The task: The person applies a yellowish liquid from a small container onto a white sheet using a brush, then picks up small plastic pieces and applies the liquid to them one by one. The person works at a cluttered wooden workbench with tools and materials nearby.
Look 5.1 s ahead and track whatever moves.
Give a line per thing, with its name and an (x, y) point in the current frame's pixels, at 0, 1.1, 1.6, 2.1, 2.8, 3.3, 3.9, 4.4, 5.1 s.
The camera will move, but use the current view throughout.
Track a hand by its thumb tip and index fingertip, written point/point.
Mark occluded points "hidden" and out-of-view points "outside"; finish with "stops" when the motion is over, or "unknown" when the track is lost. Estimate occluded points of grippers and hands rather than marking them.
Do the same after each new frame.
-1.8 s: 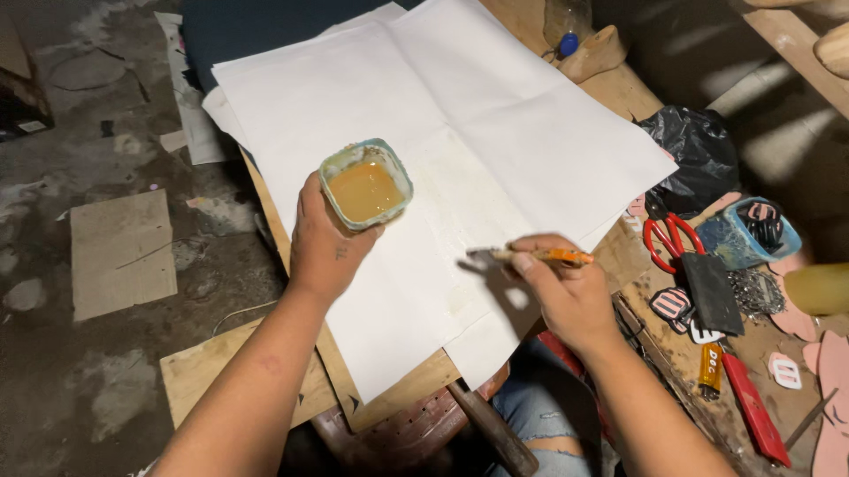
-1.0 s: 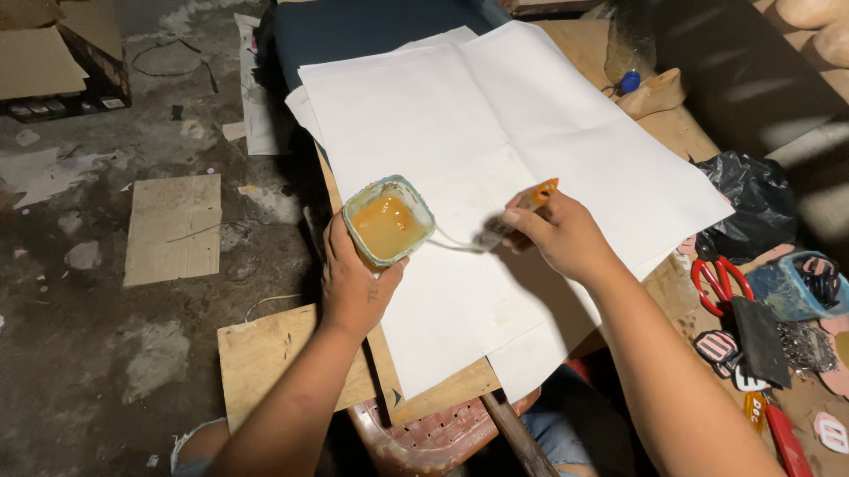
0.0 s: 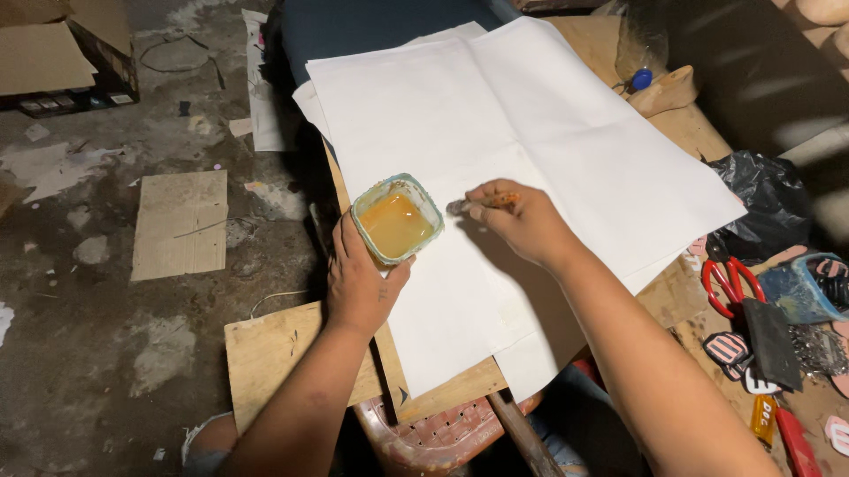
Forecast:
small square glue container: (397, 220) (398, 216) (397, 216) (405, 221) (421, 249) (356, 229) stops
orange-handled brush: (484, 203) (477, 212) (506, 215) (552, 249) (465, 250) (459, 197) (489, 316) (447, 233) (473, 402)
left hand: (410, 261)/(346, 208) (409, 259)/(351, 205) (409, 259)/(351, 203) (412, 263)/(360, 203) (418, 289)/(373, 220) (377, 267)/(314, 225) (379, 268)/(321, 229) stops
right hand: (477, 217)/(472, 208) (468, 225)/(463, 219) (498, 234)/(496, 229) (539, 256)/(534, 249) (460, 255)/(461, 237) (457, 204)/(460, 195) (481, 319)/(487, 310) (439, 248)/(440, 243) (458, 404)/(464, 390)

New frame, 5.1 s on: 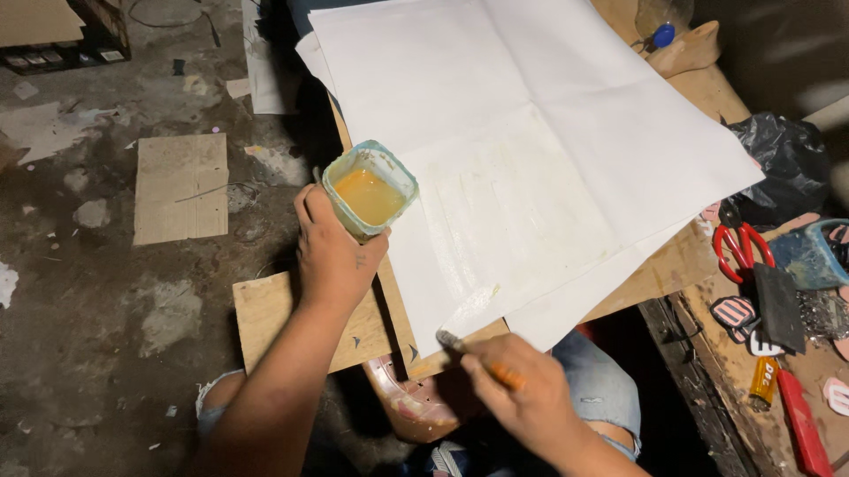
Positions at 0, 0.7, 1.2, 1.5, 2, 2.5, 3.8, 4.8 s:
small square glue container: (370, 189) (371, 191) (368, 194) (388, 225) (405, 255) (337, 227) (357, 248) (354, 252)
orange-handled brush: (482, 360) (507, 280) (513, 336) (520, 250) (450, 259) (487, 236) (462, 288) (481, 216)
left hand: (385, 233)/(328, 192) (386, 233)/(329, 189) (387, 238)/(323, 189) (403, 270)/(338, 212) (412, 291)/(352, 233) (374, 268)/(294, 226) (381, 283)/(313, 237) (380, 290)/(305, 242)
right hand: (467, 362)/(473, 349) (493, 287)/(496, 276) (504, 331)/(508, 325) (526, 247)/(515, 248) (446, 268)/(449, 250) (470, 248)/(476, 239) (455, 302)/(460, 290) (467, 231)/(473, 224)

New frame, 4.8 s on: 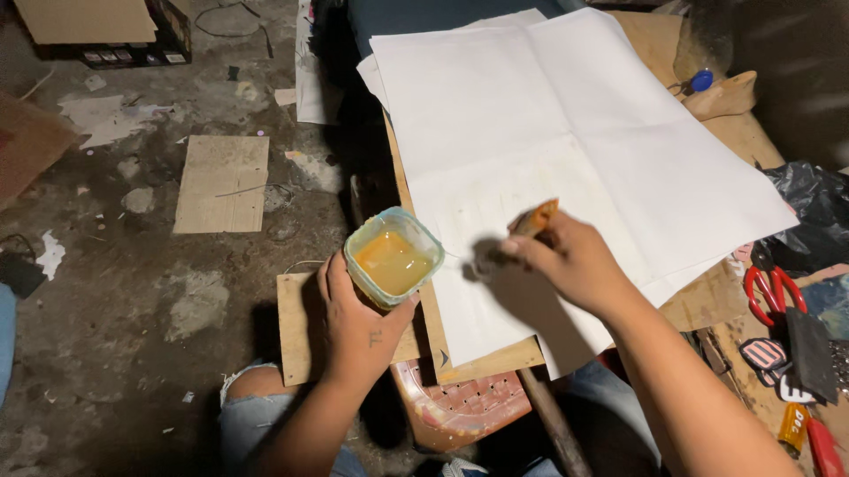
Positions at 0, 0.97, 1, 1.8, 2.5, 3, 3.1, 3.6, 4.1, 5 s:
small square glue container: (394, 257) (394, 268) (392, 267) (376, 272) (381, 275) (390, 278) stops
orange-handled brush: (519, 235) (439, 177) (439, 175) (480, 311) (462, 258) (501, 345) (510, 294) (502, 358) (522, 357) (489, 181)
left hand: (414, 295)/(350, 243) (414, 305)/(351, 253) (413, 305)/(352, 253) (401, 310)/(334, 268) (404, 312)/(337, 270) (407, 316)/(342, 267) (409, 316)/(342, 267) (410, 315)/(348, 264) stops
right hand: (504, 247)/(509, 241) (440, 190)/(435, 177) (440, 191)/(435, 178) (479, 322)/(473, 310) (460, 269)/(461, 255) (498, 351)/(495, 341) (492, 304)/(493, 294) (502, 366)/(499, 349) (505, 363)/(512, 356) (481, 194)/(481, 182)

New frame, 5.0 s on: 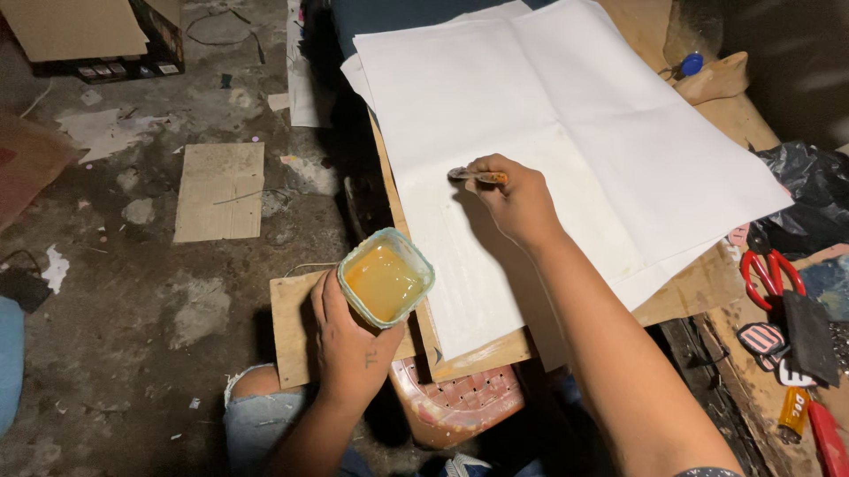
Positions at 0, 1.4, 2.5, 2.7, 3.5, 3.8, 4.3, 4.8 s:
small square glue container: (386, 277) (422, 262) (394, 279) (392, 279) (376, 279) (375, 281) (379, 281) (385, 282)
orange-handled brush: (478, 176) (554, 306) (535, 113) (488, 123) (591, 125) (473, 159) (516, 132) (417, 154)
left hand: (402, 316)/(342, 263) (437, 306)/(369, 249) (426, 312)/(355, 276) (423, 312)/(355, 278) (407, 309)/(349, 277) (406, 314)/(344, 279) (411, 313)/(348, 281) (415, 316)/(346, 280)
right hand: (470, 189)/(470, 177) (559, 302)/(552, 288) (533, 99)/(538, 111) (483, 110)/(488, 121) (584, 114)/(592, 123) (480, 152)/(490, 157) (510, 122)/(516, 133) (413, 160)/(415, 151)

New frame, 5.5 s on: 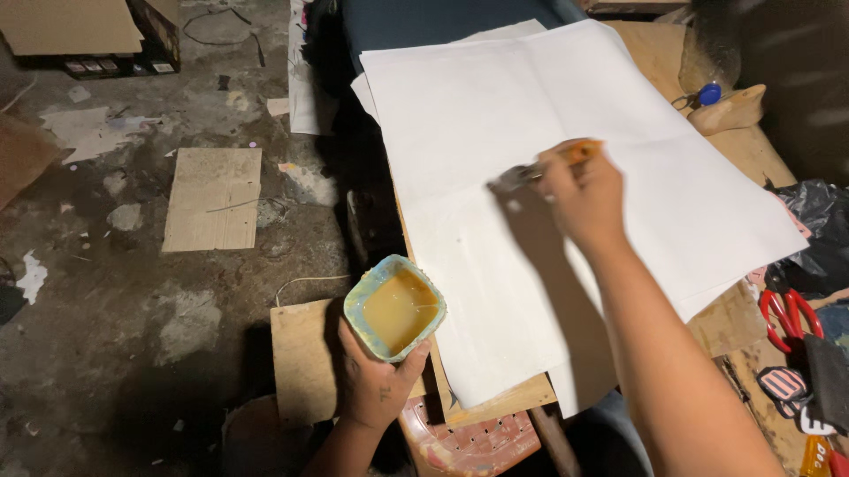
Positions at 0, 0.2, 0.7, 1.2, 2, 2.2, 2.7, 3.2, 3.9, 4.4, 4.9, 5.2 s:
orange-handled brush: (547, 164) (627, 155) (457, 216) (480, 192) (519, 315) (514, 212) (413, 158) (400, 189) (455, 240) (469, 211) (464, 235) (583, 246)
left hand: (424, 346)/(351, 305) (423, 345)/(354, 304) (424, 345)/(352, 304) (423, 343)/(352, 300) (426, 336)/(352, 285) (414, 341)/(344, 296) (416, 348)/(352, 303) (416, 347)/(350, 302) (414, 345)/(345, 299) (416, 348)/(350, 298) stops
right hand: (542, 164)/(545, 165) (621, 144)/(626, 152) (466, 209)/(468, 209) (480, 190)/(483, 189) (516, 314)/(514, 295) (498, 220)/(502, 217) (401, 169)/(418, 163) (405, 203)/(399, 198) (451, 241)/(455, 236) (459, 218)/(462, 215) (460, 249)/(459, 242) (573, 257)/(560, 252)

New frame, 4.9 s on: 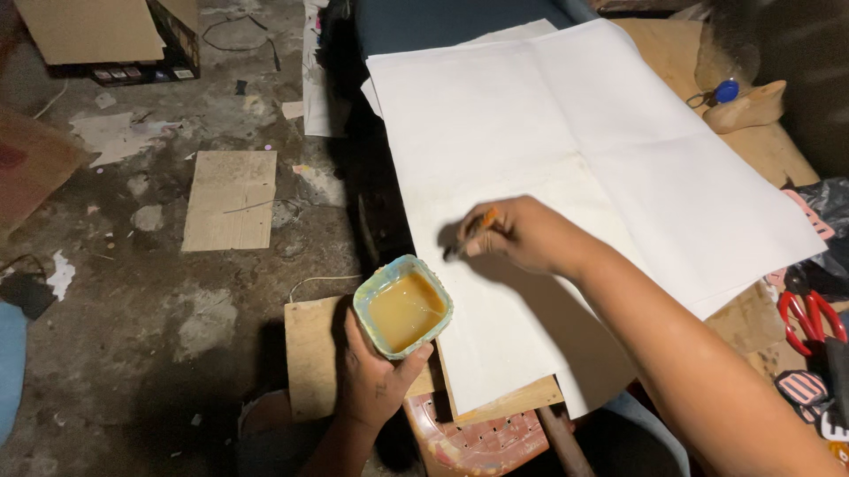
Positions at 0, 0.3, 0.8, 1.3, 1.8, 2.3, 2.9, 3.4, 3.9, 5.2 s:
small square glue container: (403, 307) (399, 312) (470, 332) (379, 305) (376, 309) (376, 308) (380, 311) (379, 310) (382, 303) (537, 320)
orange-handled brush: (472, 235) (592, 246) (626, 347) (625, 156) (628, 158) (569, 175) (599, 147) (516, 154) (538, 284) (692, 345)
left hand: (425, 347)/(364, 295) (427, 354)/(366, 298) (484, 372)/(422, 300) (407, 339)/(350, 294) (403, 346)/(341, 304) (402, 348)/(343, 303) (406, 350)/(345, 304) (406, 349)/(344, 303) (408, 342)/(346, 296) (537, 371)/(498, 285)
right hand: (469, 248)/(468, 241) (582, 256)/(570, 251) (592, 369)/(581, 339) (618, 150)/(618, 152) (615, 161)/(614, 165) (551, 181)/(556, 182) (581, 147)/(592, 150) (509, 153)/(517, 153) (532, 295)/(528, 288) (694, 343)/(694, 322)

